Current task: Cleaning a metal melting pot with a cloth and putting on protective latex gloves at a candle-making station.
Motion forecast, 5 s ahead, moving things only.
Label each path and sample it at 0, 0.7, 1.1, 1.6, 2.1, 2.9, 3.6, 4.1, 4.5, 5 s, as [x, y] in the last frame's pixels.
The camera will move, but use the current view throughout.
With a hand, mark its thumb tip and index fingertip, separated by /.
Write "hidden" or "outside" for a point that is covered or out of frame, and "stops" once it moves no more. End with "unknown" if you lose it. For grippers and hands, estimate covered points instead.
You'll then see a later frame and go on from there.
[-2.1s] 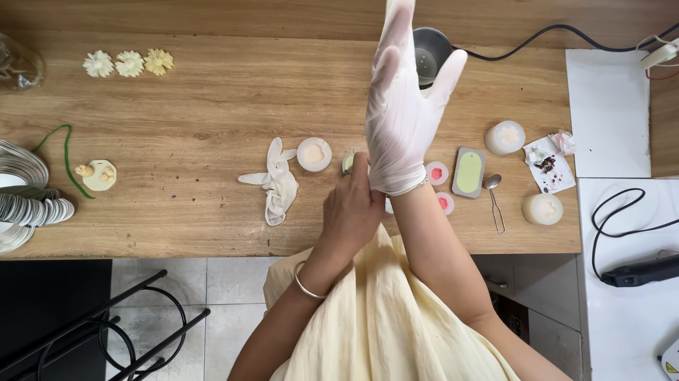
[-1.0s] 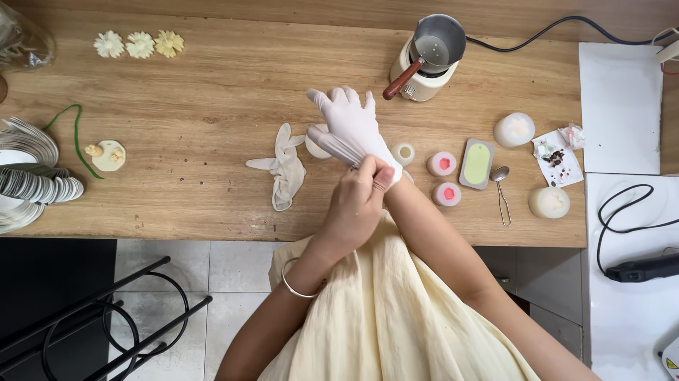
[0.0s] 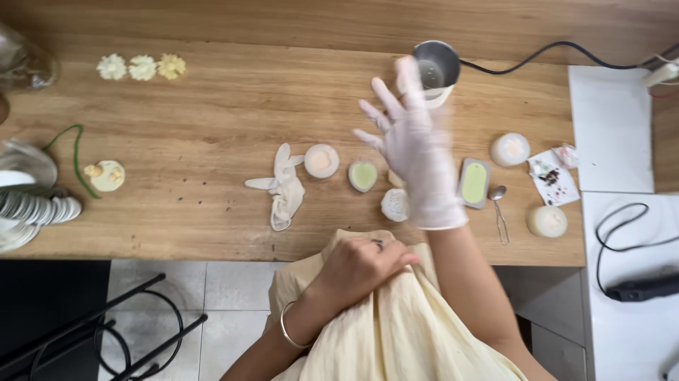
white latex glove: [284, 187] [289, 176] [337, 157] [361, 162] [577, 107] [592, 82] [454, 106] [313, 131] [314, 121] [304, 103]
left hand: [400, 247]/[388, 244] [302, 177]/[307, 179] [348, 165]/[351, 169] [368, 191]/[367, 167] [418, 108]/[415, 97] [442, 70]/[420, 33] [415, 98]/[417, 84] [311, 88]/[317, 86] [308, 95]/[308, 94] [309, 106]/[294, 96]
right hand: [402, 103]/[389, 88] [358, 198]/[356, 184] [358, 163]/[358, 152] [378, 152]/[377, 144] [581, 142]/[567, 132] [479, 68]/[465, 78] [446, 91]/[449, 87] [360, 98]/[361, 93] [340, 87]/[345, 79] [328, 99]/[332, 94]

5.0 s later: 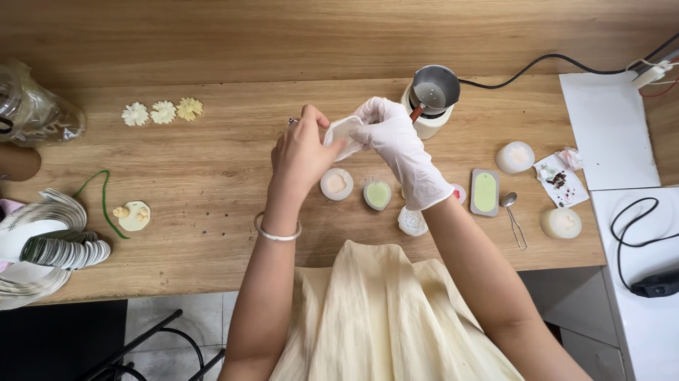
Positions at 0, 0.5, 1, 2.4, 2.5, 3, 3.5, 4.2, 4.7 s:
white latex glove: [344, 135] [355, 140] [324, 160] [300, 160] [302, 164] [301, 148] [307, 187] [296, 201] [299, 210]
left hand: [336, 137]/[321, 130] [355, 141]/[348, 134] [345, 181]/[341, 176] [285, 143]/[308, 142] [289, 146]/[308, 149] [294, 121]/[296, 100] [329, 184]/[326, 189] [311, 212]/[306, 214] [311, 222]/[303, 213]
right hand: [351, 129]/[354, 124] [348, 121]/[350, 120] [338, 125]/[345, 130] [319, 202]/[328, 200] [318, 200]/[329, 197] [306, 202]/[321, 203] [330, 165]/[325, 151] [313, 205]/[321, 204] [324, 210]/[326, 200]

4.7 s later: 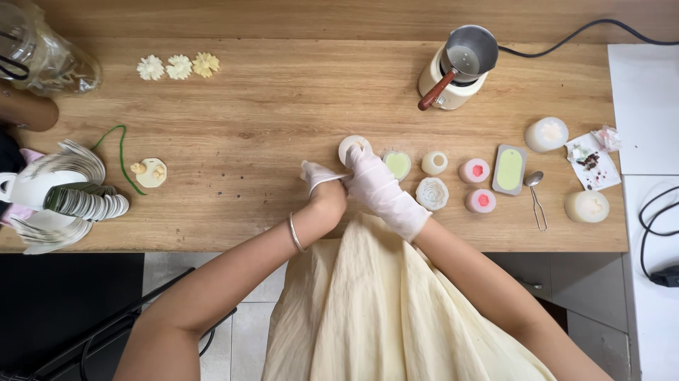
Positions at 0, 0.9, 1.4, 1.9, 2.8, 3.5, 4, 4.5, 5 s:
white latex glove: [319, 176] [344, 129] [335, 127] [327, 141] [318, 145] [309, 120] [321, 135] [282, 146] [330, 128]
left hand: [330, 189]/[322, 180] [347, 120]/[337, 129] [346, 111]/[360, 90] [344, 102]/[376, 79] [304, 107]/[332, 77] [273, 71]/[307, 45] [289, 81]/[320, 63] [233, 117]/[251, 82] [309, 79]/[332, 61]
right hand: [345, 178]/[348, 167] [334, 180]/[341, 158] [329, 199]/[327, 196] [374, 127]/[359, 132] [337, 136]/[330, 128] [325, 181]/[339, 162] [307, 211]/[311, 205] [320, 196]/[317, 192] [329, 222]/[334, 213]

